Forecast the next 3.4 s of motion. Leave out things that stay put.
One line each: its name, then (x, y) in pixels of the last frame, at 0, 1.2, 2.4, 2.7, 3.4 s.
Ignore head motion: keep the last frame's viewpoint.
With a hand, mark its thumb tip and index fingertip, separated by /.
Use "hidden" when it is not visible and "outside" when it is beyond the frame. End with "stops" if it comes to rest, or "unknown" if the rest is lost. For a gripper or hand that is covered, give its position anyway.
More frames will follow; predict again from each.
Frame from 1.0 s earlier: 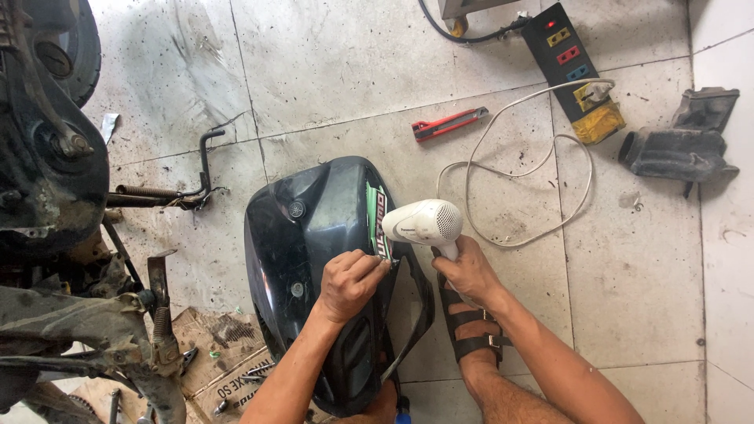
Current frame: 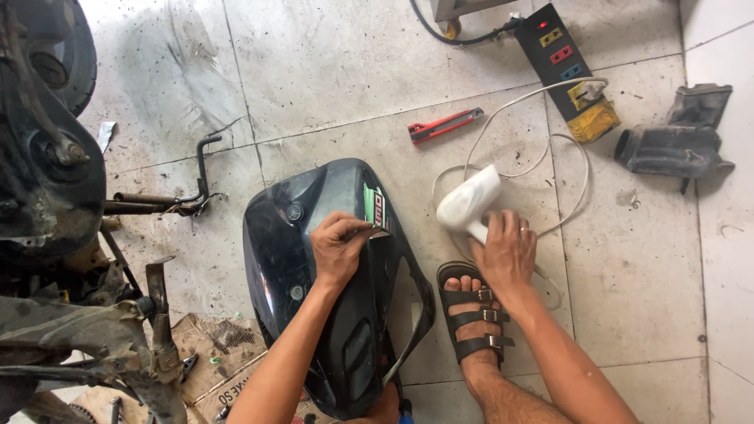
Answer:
green and white sticker: (375, 211) (376, 208) (374, 204) (375, 205) (369, 197)
left hand: (376, 228)/(372, 226) (375, 230)/(372, 232) (372, 215)/(373, 217) (374, 212)/(372, 214) (342, 222)/(327, 208)
right hand: (477, 237)/(489, 220) (389, 233)/(395, 230) (388, 221)/(393, 222) (387, 217)/(394, 217) (373, 242)/(361, 216)

